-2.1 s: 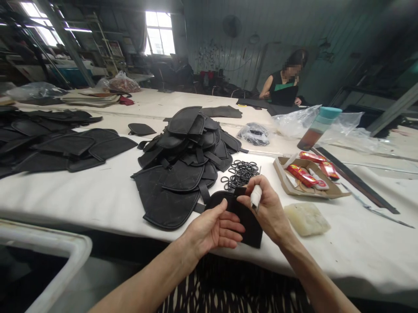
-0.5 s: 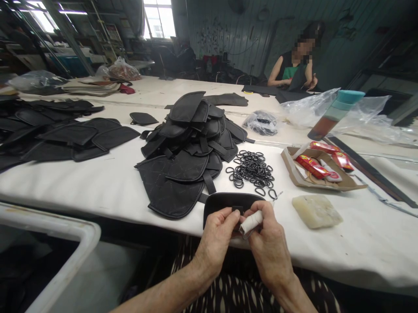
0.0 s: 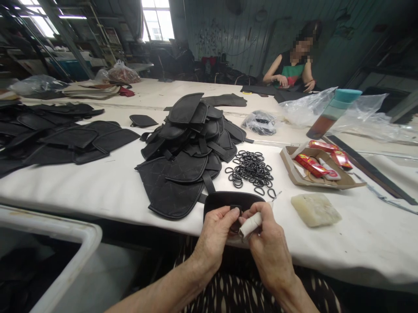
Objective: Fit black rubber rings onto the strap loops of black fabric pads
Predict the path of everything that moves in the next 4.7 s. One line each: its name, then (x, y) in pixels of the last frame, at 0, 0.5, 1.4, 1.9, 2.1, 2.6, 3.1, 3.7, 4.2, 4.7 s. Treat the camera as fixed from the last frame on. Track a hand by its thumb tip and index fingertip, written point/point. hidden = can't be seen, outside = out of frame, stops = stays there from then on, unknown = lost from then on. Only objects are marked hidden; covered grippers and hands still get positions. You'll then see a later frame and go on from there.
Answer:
awl with white wrapped handle: (251, 224) (269, 198) (273, 205) (274, 206) (275, 206) (277, 203) (375, 229) (411, 240) (379, 222) (364, 231)
black fabric pad with strap: (233, 207) (239, 209) (240, 208) (241, 208) (241, 208) (241, 200) (240, 200) (237, 196) (238, 196) (238, 201)
black D-shaped ring: (234, 229) (229, 228) (232, 229) (233, 229) (232, 229) (233, 218) (235, 216) (234, 212) (236, 211) (237, 216)
left hand: (241, 208)/(245, 222) (238, 210)/(239, 220) (238, 209)/(242, 220) (237, 211)/(243, 220) (238, 210)/(243, 220) (239, 200)/(244, 209) (238, 202)/(242, 206) (238, 201)/(244, 203) (238, 202)/(244, 203) (239, 202)/(244, 207)
right hand: (249, 221)/(249, 217) (254, 197)/(263, 193) (258, 202)/(267, 200) (258, 202)/(268, 201) (259, 203)/(268, 201) (260, 196)/(270, 198) (346, 217)/(332, 203) (366, 213)/(355, 223) (345, 203)/(346, 221) (349, 223)/(332, 221)

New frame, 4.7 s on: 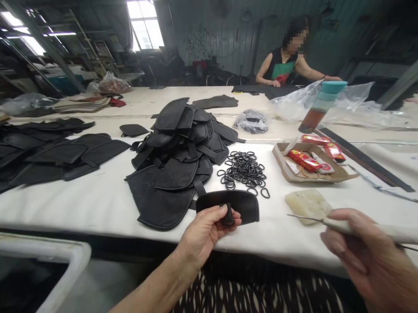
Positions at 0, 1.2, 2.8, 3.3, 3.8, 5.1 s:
awl with white wrapped handle: (356, 229) (279, 231) hidden hidden hidden (256, 197)
black fabric pad with strap: (229, 206) (227, 206) (117, 139) hidden hidden hidden
black fabric pad with strap: (161, 203) (161, 203) (161, 203) (161, 203) (157, 203) (224, 219)
black D-shaped ring: (228, 222) (226, 223) (124, 146) hidden hidden hidden
left hand: (229, 207)/(235, 212) (228, 207)/(234, 214) (120, 141)/(134, 140) (154, 181)/(156, 178) (186, 218)/(195, 207) (222, 192)/(218, 206)
right hand: (340, 222)/(324, 220) (252, 222)/(249, 221) unknown

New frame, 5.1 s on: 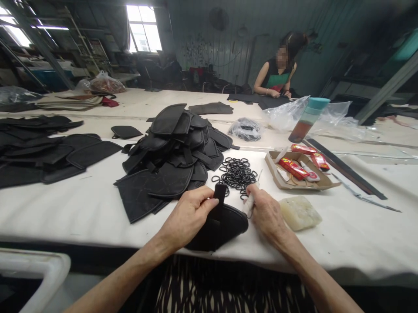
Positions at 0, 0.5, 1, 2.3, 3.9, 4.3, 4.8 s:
awl with white wrapped handle: (250, 203) (250, 202) (252, 201) (235, 219) (233, 267) (237, 276) (244, 240)
black fabric pad with strap: (219, 226) (227, 263) (228, 262) (229, 252) (223, 226) (222, 220) (219, 219)
left hand: (218, 199)/(214, 213) (226, 222)/(221, 232) (231, 220)/(229, 227) (227, 210)/(229, 222) (224, 213)/(227, 228) (227, 219)/(230, 227) (220, 221)/(228, 232)

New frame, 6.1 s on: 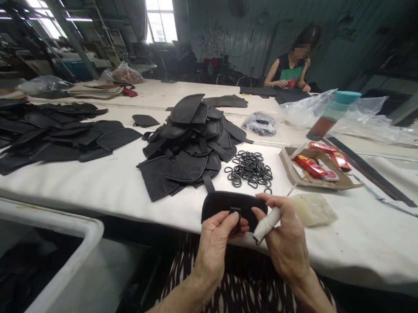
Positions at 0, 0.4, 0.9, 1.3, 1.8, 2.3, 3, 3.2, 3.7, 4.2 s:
awl with white wrapped handle: (268, 223) (276, 221) (276, 223) (272, 205) (270, 203) (275, 203) (403, 238) (391, 231) (371, 221) (361, 232)
black D-shaped ring: (234, 230) (232, 233) (231, 232) (231, 228) (230, 226) (228, 226) (227, 219) (226, 219) (229, 219) (231, 224)
left hand: (238, 212)/(243, 218) (237, 213)/(240, 221) (236, 213)/(243, 222) (238, 210)/(239, 217) (235, 208)/(236, 214) (233, 209)/(233, 212) (230, 209)/(230, 207) (230, 209)/(230, 207) (232, 210)/(234, 209) (233, 210)/(236, 212)
right hand: (259, 211)/(265, 206) (257, 208)/(261, 205) (256, 211)/(261, 207) (254, 197)/(260, 196) (253, 196)/(258, 196) (257, 196)/(264, 195) (356, 211)/(359, 229) (349, 207)/(352, 224) (338, 204)/(345, 225) (344, 222)/(342, 227)

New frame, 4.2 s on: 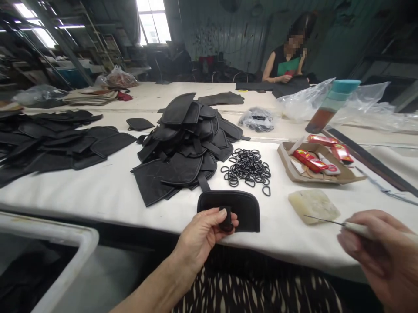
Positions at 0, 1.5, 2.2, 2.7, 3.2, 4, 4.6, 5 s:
awl with white wrapped handle: (362, 230) (313, 260) (324, 260) hidden hidden (303, 230) (296, 226) (296, 229)
black fabric pad with strap: (230, 210) (228, 210) (228, 211) (131, 139) hidden hidden hidden hidden
black fabric pad with strap: (157, 182) (157, 182) (157, 182) (157, 182) (157, 182) (157, 182) (160, 204) (172, 199)
black fabric pad with strap: (181, 170) (181, 170) (181, 170) (181, 170) (181, 170) (187, 176) (191, 187) (189, 184)
black D-shaped ring: (226, 227) (222, 227) (221, 226) (134, 152) hidden hidden hidden hidden
left hand: (228, 213)/(231, 215) (226, 211)/(228, 215) (223, 212)/(225, 216) (127, 149)/(136, 141) (182, 183)/(183, 163) (188, 189)/(198, 179) (180, 212)/(190, 185) (142, 195)/(156, 183)
right hand: (344, 221)/(342, 225) (266, 237)/(268, 244) (292, 243)/(288, 241) unknown

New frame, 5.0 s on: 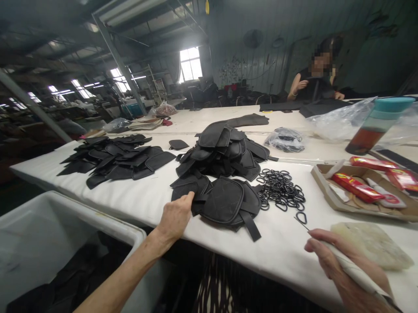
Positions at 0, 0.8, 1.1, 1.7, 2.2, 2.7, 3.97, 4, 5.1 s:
awl with white wrapped handle: (346, 263) (335, 268) (312, 261) (295, 224) (301, 228) (316, 227) (298, 236) (299, 236) (292, 294)
black fabric pad with strap: (206, 210) (301, 254) (300, 246) (290, 248) (284, 251) (277, 251) (276, 249) (277, 249) (271, 224)
black D-shaped ring: (301, 217) (301, 217) (301, 217) hidden hidden (294, 213) (277, 221) (277, 220) hidden
left hand: (185, 203)/(194, 194) (262, 226)/(269, 218) (274, 218)/(277, 222) (275, 219)/(274, 232) (275, 220)/(278, 232) (276, 222)/(279, 234) (276, 223)/(280, 223) (277, 223)/(280, 223) (271, 230)/(276, 241)
right hand: (314, 241)/(313, 237) (308, 243)/(310, 242) (298, 241)/(299, 244) (305, 218)/(292, 216) (306, 220)/(296, 217) (308, 214)/(302, 215) (287, 224)/(288, 218) (286, 224)/(288, 220) (283, 263)/(276, 274)

